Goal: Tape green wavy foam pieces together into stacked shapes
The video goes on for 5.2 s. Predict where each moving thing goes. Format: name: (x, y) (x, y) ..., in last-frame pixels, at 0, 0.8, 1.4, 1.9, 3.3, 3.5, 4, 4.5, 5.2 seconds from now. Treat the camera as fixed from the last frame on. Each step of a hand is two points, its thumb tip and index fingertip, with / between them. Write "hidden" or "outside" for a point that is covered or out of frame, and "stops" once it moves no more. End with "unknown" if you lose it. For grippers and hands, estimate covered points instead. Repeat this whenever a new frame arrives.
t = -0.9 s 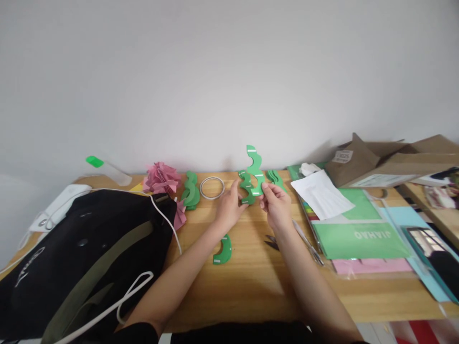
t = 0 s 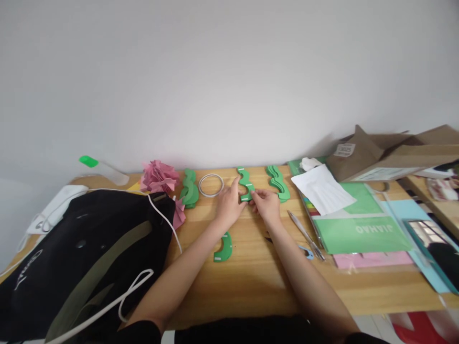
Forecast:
folded green wavy piece: (190, 188) (190, 188) (190, 188) (190, 188) (251, 239) (248, 234) (243, 234) stops
narrow white tape strip: hidden hidden (237, 183) (216, 203) hidden (215, 234) (238, 238) (245, 243) (255, 236)
left hand: (244, 202)/(241, 178) (241, 201)/(242, 179) (238, 202)/(238, 187) (220, 223)/(218, 209) (231, 263)/(227, 249) (218, 252)/(215, 238) (237, 266)/(243, 241) (241, 268)/(249, 242) (244, 265)/(252, 245)
right hand: (248, 187)/(252, 195) (250, 192)/(252, 192) (259, 183)/(257, 187) (242, 213)/(240, 217) (255, 244)/(253, 236) (256, 239)/(251, 232) (249, 240)/(244, 240) (247, 243)/(248, 241) (259, 236)/(262, 238)

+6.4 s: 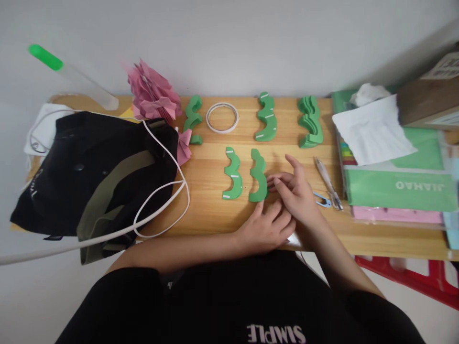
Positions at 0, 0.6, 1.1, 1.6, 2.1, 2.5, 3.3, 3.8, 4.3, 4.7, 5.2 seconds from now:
left hand: (289, 233)/(293, 217) (287, 244)/(281, 213) (286, 244)/(278, 212) (286, 241)/(279, 212) (286, 241)/(280, 211) (286, 240)/(280, 210) (283, 235)/(279, 212) stops
right hand: (273, 180)/(282, 155) (274, 179)/(284, 157) (277, 178)/(286, 157) (276, 179)/(286, 157) (275, 178)/(286, 158) (276, 178)/(286, 157) (274, 180)/(285, 159) (274, 180)/(285, 160) (275, 171)/(281, 161) (263, 162)/(267, 169) (263, 164)/(265, 170)

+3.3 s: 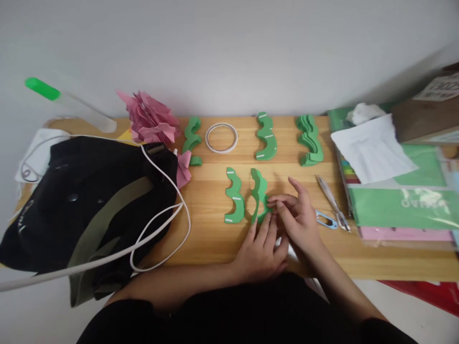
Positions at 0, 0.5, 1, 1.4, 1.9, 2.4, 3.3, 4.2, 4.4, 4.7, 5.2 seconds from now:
folded green wavy piece: (259, 194) (259, 195) (260, 196) (261, 196) (260, 195) (259, 195) (260, 196) (258, 195) (258, 198) (259, 200) (263, 204)
blue-handled thread snips: (324, 220) (324, 220) (324, 220) (324, 220) (324, 220) (324, 220) (324, 220) (324, 220) (324, 220) (324, 220) (303, 205)
left hand: (291, 261)/(285, 234) (290, 261)/(286, 233) (291, 260)/(285, 234) (290, 259)/(286, 234) (288, 259)/(286, 235) (286, 260)/(284, 235) (287, 260)/(284, 235) (286, 260)/(283, 233) (285, 260)/(284, 232) (289, 263)/(289, 256) (235, 149)/(232, 142)
right hand: (278, 202)/(288, 180) (278, 202)/(287, 181) (279, 195)/(283, 182) (265, 185)/(270, 190) (265, 185)/(267, 191) (265, 184)/(266, 191) (257, 183)/(270, 184) (270, 200)/(260, 186) (268, 199)/(260, 188) (268, 197)/(262, 192) (315, 208)/(303, 203)

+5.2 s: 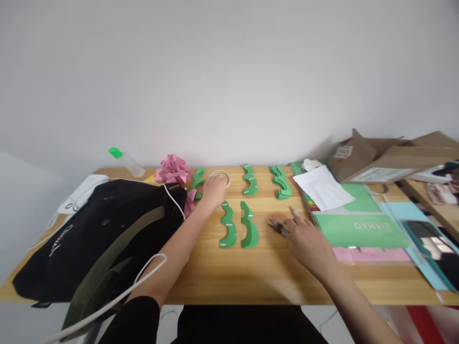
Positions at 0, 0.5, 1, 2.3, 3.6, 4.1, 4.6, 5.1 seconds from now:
thin white tape roll: (219, 179) (248, 186) (253, 218) (257, 236) (265, 233) stops
blue-handled thread snips: (282, 228) (282, 229) (281, 229) (281, 229) (301, 215) (297, 214) stops
left hand: (229, 187)/(226, 182) (239, 200)/(245, 179) (253, 228)/(254, 202) (262, 237)/(263, 220) (271, 240)/(269, 217) stops
right hand: (292, 231)/(284, 229) (272, 204)/(267, 186) (277, 202)/(259, 189) (271, 199)/(262, 198) (311, 209)/(303, 233) (301, 209)/(298, 231) (299, 211)/(299, 231) (298, 211)/(314, 239)

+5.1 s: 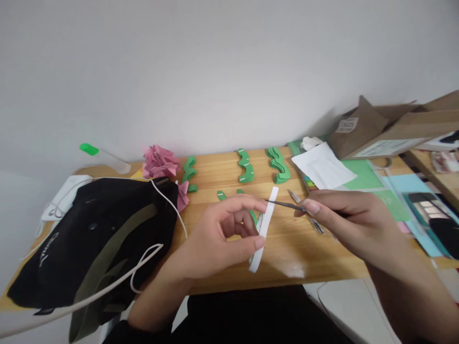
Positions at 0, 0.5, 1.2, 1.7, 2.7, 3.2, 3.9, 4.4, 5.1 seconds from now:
thin white tape roll: (261, 237) (248, 205) (210, 165) stops
blue-handled thread snips: (298, 207) (311, 198) (315, 206) (296, 221) (294, 223) (294, 225) (293, 226) (293, 225) (291, 202)
small white tape piece: hidden (288, 181) (289, 190) (270, 207) (269, 214) (269, 213) (268, 215) (268, 215) (265, 173)
left hand: (269, 243)/(267, 214) (243, 210)/(251, 191) (215, 171)/(223, 159) (265, 195)/(265, 205) (269, 213)/(265, 215) (265, 205)/(260, 207) (268, 212)/(267, 216) (269, 215)/(266, 218) (263, 173)/(260, 175)
right hand: (299, 204)/(317, 232) (320, 196)/(314, 218) (323, 205)/(313, 214) (304, 222)/(301, 213) (299, 225)/(298, 216) (299, 224)/(297, 220) (299, 227)/(298, 221) (297, 227)/(296, 222) (298, 201)/(280, 214)

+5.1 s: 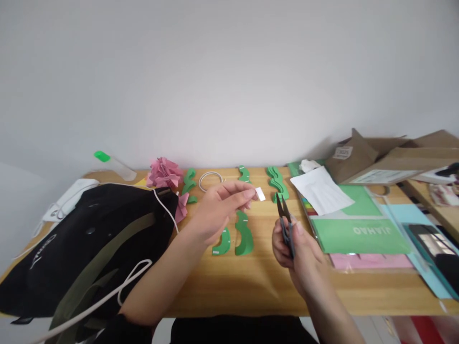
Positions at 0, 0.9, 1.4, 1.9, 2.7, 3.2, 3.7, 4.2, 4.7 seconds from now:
blue-handled thread snips: (285, 224) (275, 222) (275, 221) (273, 218) (270, 215) (270, 216) (270, 216) (270, 217) (271, 229)
small white tape piece: (260, 194) (264, 197) (264, 199) (263, 197) (260, 196) (260, 196) (260, 197) (258, 196) (243, 173)
white tape sliver: hidden hidden hidden hidden hidden hidden hidden (263, 201) (259, 211)
left hand: (258, 194)/(256, 195) (260, 196)/(261, 199) (263, 198)/(263, 200) (261, 196)/(261, 197) (261, 193)/(259, 196) (259, 194)/(258, 196) (259, 195)/(258, 199) (261, 198)/(257, 200) (246, 195)/(242, 177)
right hand: (292, 223)/(274, 234) (282, 222)/(267, 237) (281, 221)/(267, 236) (280, 219)/(267, 235) (276, 214)/(266, 234) (275, 215)/(268, 238) (275, 216)/(272, 240) (276, 217)/(272, 242) (269, 235)/(271, 246)

